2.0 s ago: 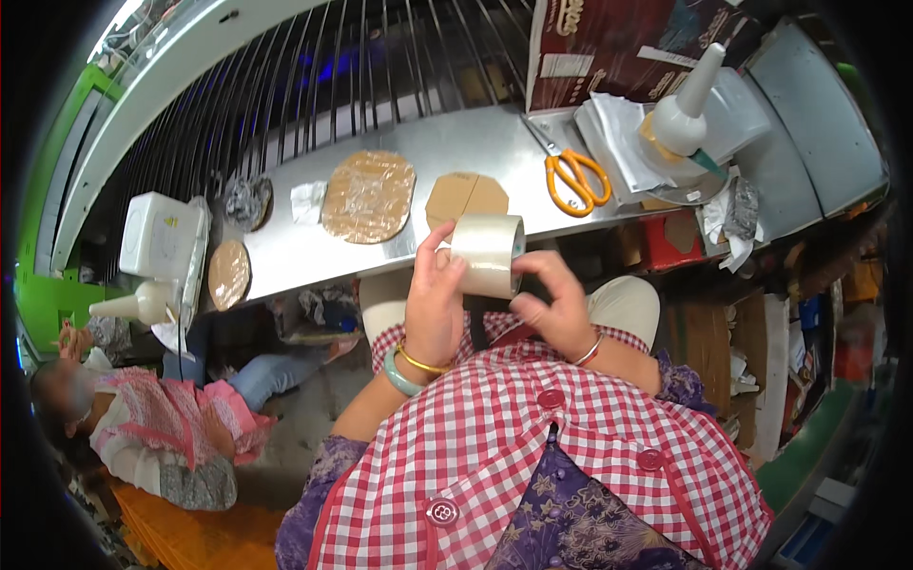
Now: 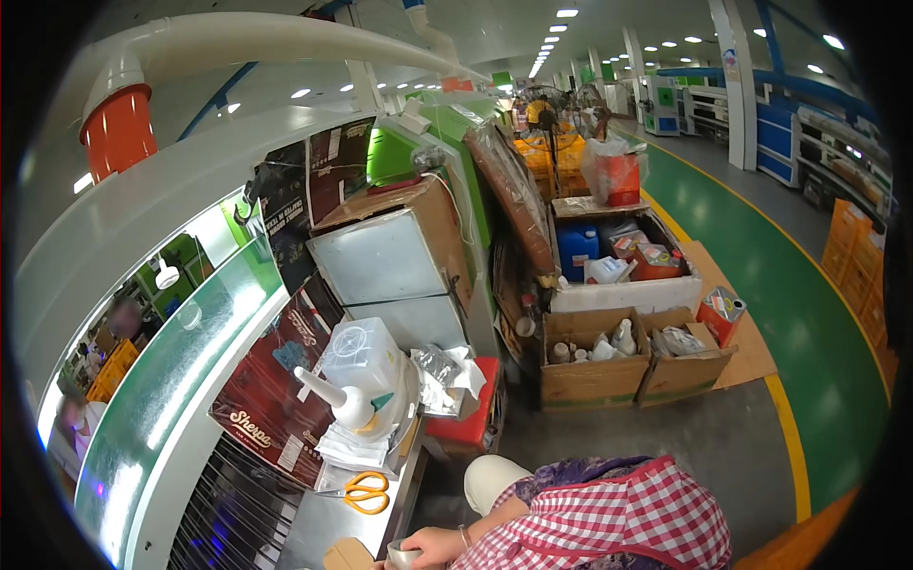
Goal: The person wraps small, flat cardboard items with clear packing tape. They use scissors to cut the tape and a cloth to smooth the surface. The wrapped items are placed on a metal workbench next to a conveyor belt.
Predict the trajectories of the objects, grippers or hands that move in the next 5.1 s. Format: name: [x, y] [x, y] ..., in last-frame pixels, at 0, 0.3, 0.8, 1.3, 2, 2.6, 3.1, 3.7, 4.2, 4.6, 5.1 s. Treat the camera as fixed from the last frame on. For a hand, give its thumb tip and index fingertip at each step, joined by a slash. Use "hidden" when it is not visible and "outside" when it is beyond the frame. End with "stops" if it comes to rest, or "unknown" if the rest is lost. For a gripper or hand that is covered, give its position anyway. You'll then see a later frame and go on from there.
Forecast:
roll of clear packing tape: [401, 556] [401, 567] [398, 569] outside outside outside outside outside outside outside outside
rounded cardboard piece with exposed corrugation: [349, 557] [349, 557] [349, 557] [349, 557] [349, 557] outside outside [330, 565] stops
left hand: [394, 564]/[392, 563] outside outside outside outside outside outside outside [329, 551]/[329, 552] [324, 553]/[323, 553] [324, 547]/[322, 546]
right hand: [396, 553]/[401, 560] outside/[406, 567] outside/[406, 566] outside [402, 459]/[395, 461] outside/[326, 553] outside/[347, 551] outside outside outside outside

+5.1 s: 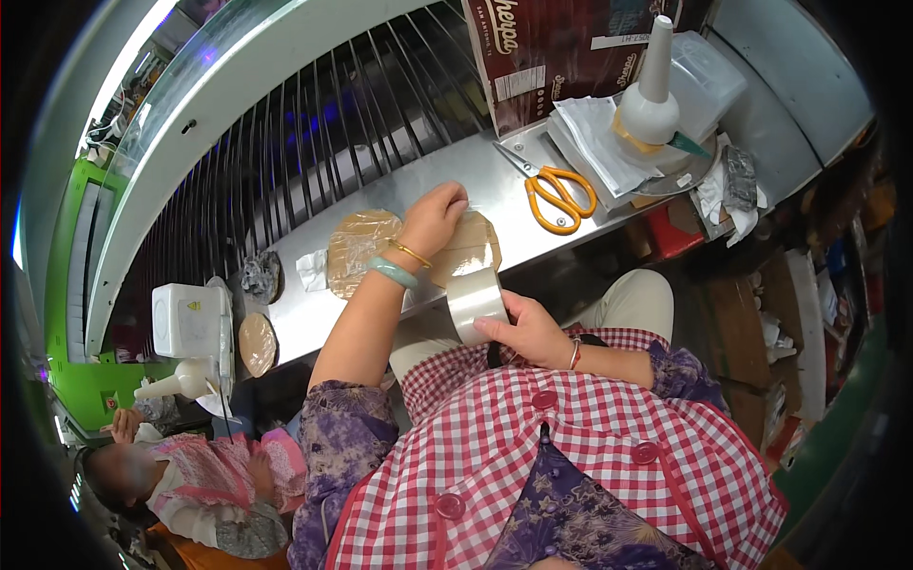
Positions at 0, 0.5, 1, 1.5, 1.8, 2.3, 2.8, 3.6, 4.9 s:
roll of clear packing tape: [478, 306] [487, 306] [493, 303] [504, 309] [502, 306] [501, 306] [501, 307] [501, 308] [510, 297]
rounded cardboard piece with exposed corrugation: [466, 248] [466, 248] [466, 248] [466, 248] [466, 248] [466, 248] [472, 262] [479, 260] [462, 269]
left hand: [462, 205]/[460, 200] [471, 207]/[468, 204] [471, 206]/[469, 202] [472, 215]/[470, 212] [473, 215]/[471, 212] [451, 213]/[443, 199] [456, 224]/[445, 204] [467, 247]/[474, 224] [483, 225]/[472, 226]
right hand: [478, 324]/[467, 303] [488, 322]/[478, 301] [495, 316]/[485, 295] [507, 322]/[495, 306] [506, 318]/[495, 304] [506, 318]/[498, 309] [506, 319]/[496, 310] [506, 321]/[496, 312] [523, 307]/[511, 294]

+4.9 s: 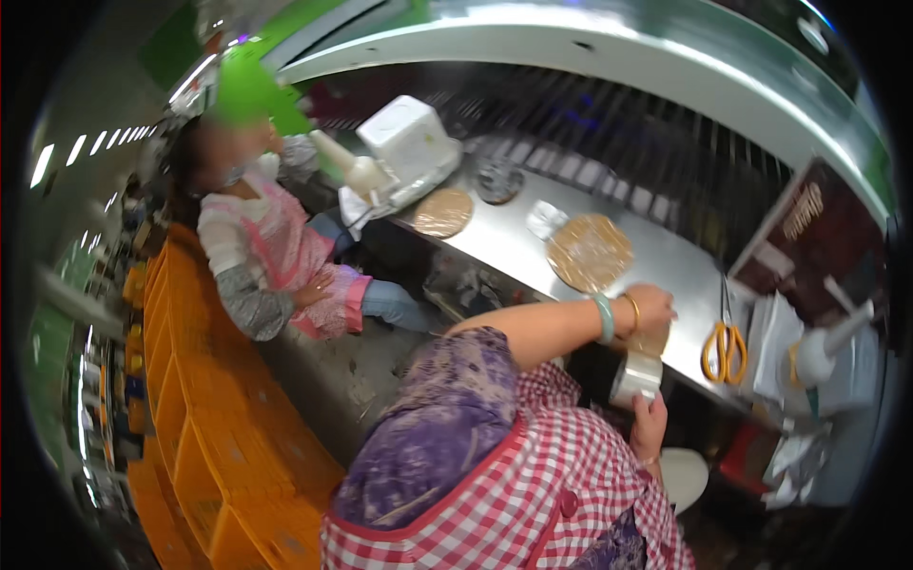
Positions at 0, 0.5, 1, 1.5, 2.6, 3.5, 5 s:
roll of clear packing tape: [638, 379] [639, 388] [647, 396] [648, 405] hidden [630, 440] [647, 406]
rounded cardboard piece with exposed corrugation: [649, 331] [664, 349] [666, 346] [661, 348] [693, 395] [659, 403] [683, 367]
left hand: [670, 319]/[661, 312] [664, 294]/[641, 299] [670, 275]/[650, 284] [662, 275]/[642, 287] [695, 314]/[669, 326] [693, 398]/[697, 400] [635, 410]/[646, 401]
right hand: [638, 394]/[639, 379] [618, 406]/[617, 394] [627, 418]/[628, 407] [623, 425]/[634, 431] [656, 389]/[685, 355] [675, 419]/[673, 400] [662, 392]/[672, 368]

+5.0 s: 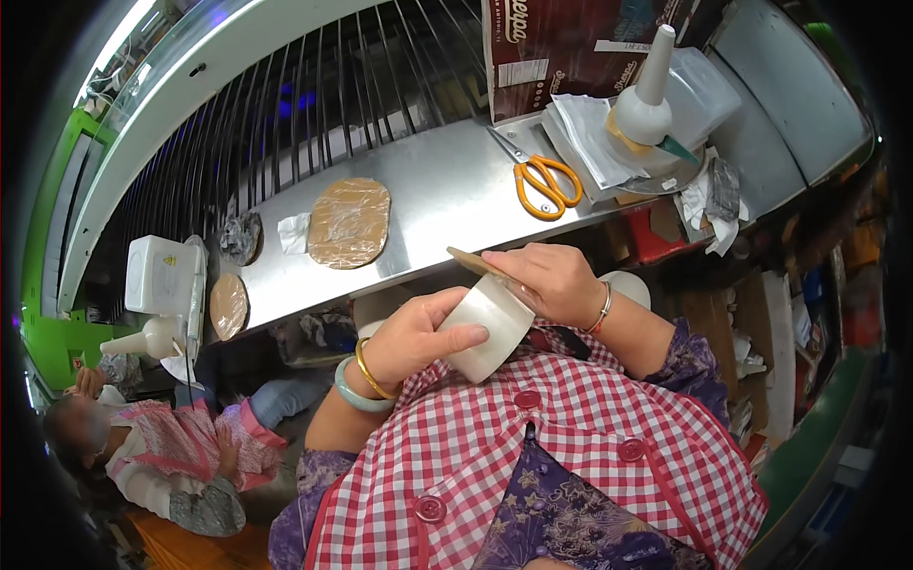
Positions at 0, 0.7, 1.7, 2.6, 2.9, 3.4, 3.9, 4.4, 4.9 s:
roll of clear packing tape: [485, 328] [463, 331] [475, 321] [506, 343] [499, 345] [474, 307] [498, 321] [506, 325] [498, 322]
rounded cardboard piece with exposed corrugation: [479, 265] [520, 235] [481, 234] [462, 288] [452, 283] [443, 269] [446, 273] [453, 291] [450, 321]
left hand: [485, 333]/[496, 307] [448, 345]/[448, 316] [468, 318]/[467, 289] [435, 249]/[443, 251] [416, 241]/[421, 243] [414, 242]/[411, 237] [418, 257]/[416, 238] [431, 298]/[435, 288] [446, 314]/[446, 301]
right hand: [508, 280]/[493, 255] [540, 216]/[529, 202] [508, 209]/[505, 205] [517, 269]/[497, 268] [506, 329]/[490, 284] [470, 316]/[469, 290] [493, 314]/[481, 311] [505, 326]/[497, 318] [497, 325]/[493, 315]

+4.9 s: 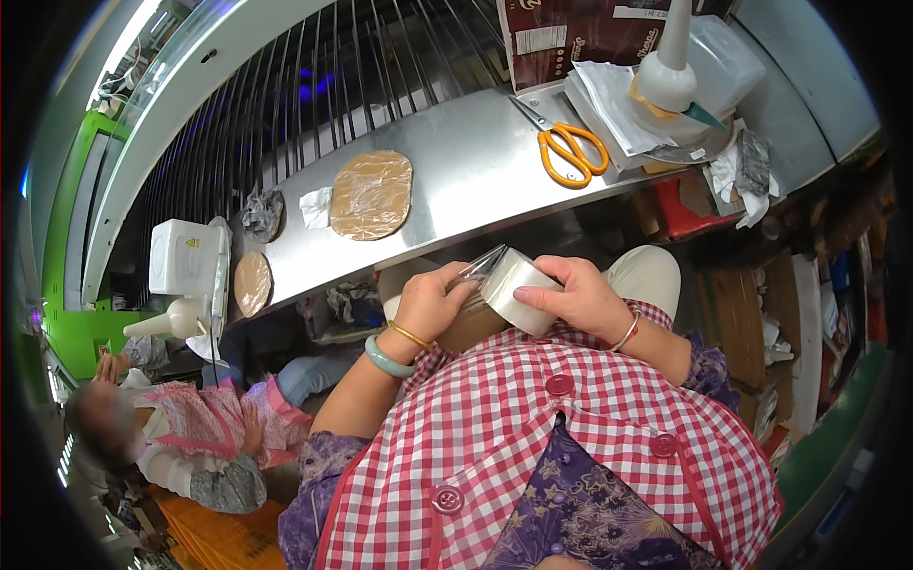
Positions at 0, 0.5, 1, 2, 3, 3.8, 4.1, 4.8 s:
roll of clear packing tape: [522, 292] [525, 295] [523, 310] [541, 309] [567, 325] [592, 323] [605, 272] [548, 298]
rounded cardboard piece with exposed corrugation: [474, 292] [463, 284] [467, 309] [479, 304] [489, 296] [494, 321] [493, 271] [417, 283]
left hand: [470, 285]/[470, 272] [447, 260]/[448, 245] [461, 313]/[472, 278] [458, 304]/[474, 266] [461, 261]/[465, 264] [480, 308]/[482, 274] [477, 245]/[480, 222] [388, 270]/[368, 228]
right hand: [521, 295]/[517, 285] [522, 294]/[523, 289] [520, 308]/[522, 303] [530, 327]/[549, 305] [574, 348]/[573, 320] [609, 345]/[603, 323] [632, 275]/[620, 252] [579, 273]/[560, 228]

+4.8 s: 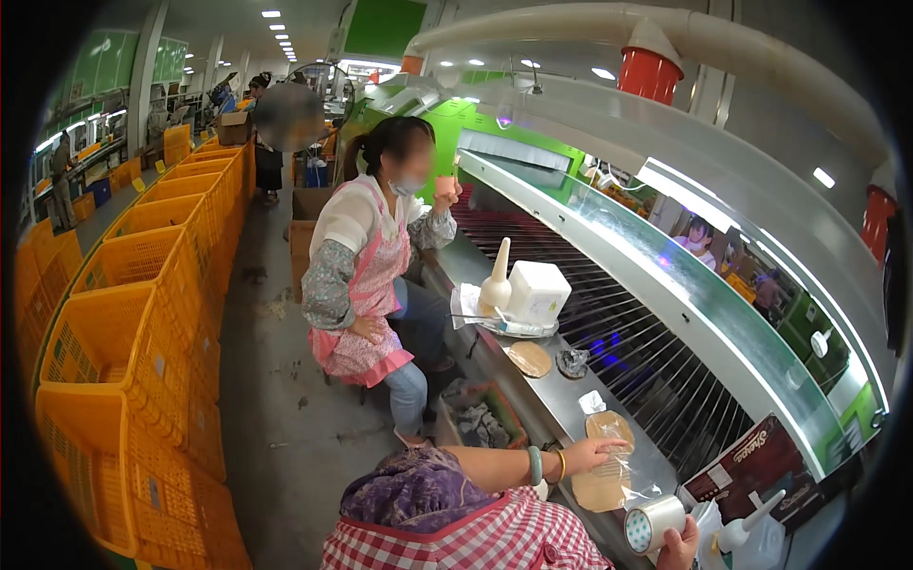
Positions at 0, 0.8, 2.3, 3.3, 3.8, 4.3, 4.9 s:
roll of clear packing tape: [655, 524] [647, 531] [639, 553] [625, 561] stops
rounded cardboard piece with exposed corrugation: [601, 477] hidden [591, 511] [584, 531] [597, 522] [595, 521] [587, 522]
left hand: [609, 460]/[628, 443] [595, 483]/[595, 480] [585, 499]/[611, 493] [591, 511]/[603, 509] [602, 501]/[616, 505] [616, 492]/[613, 507] [606, 495]/[600, 499]
right hand: [668, 529]/[672, 517] [668, 534]/[668, 524] [636, 565]/[637, 560] outside/[623, 567] stops

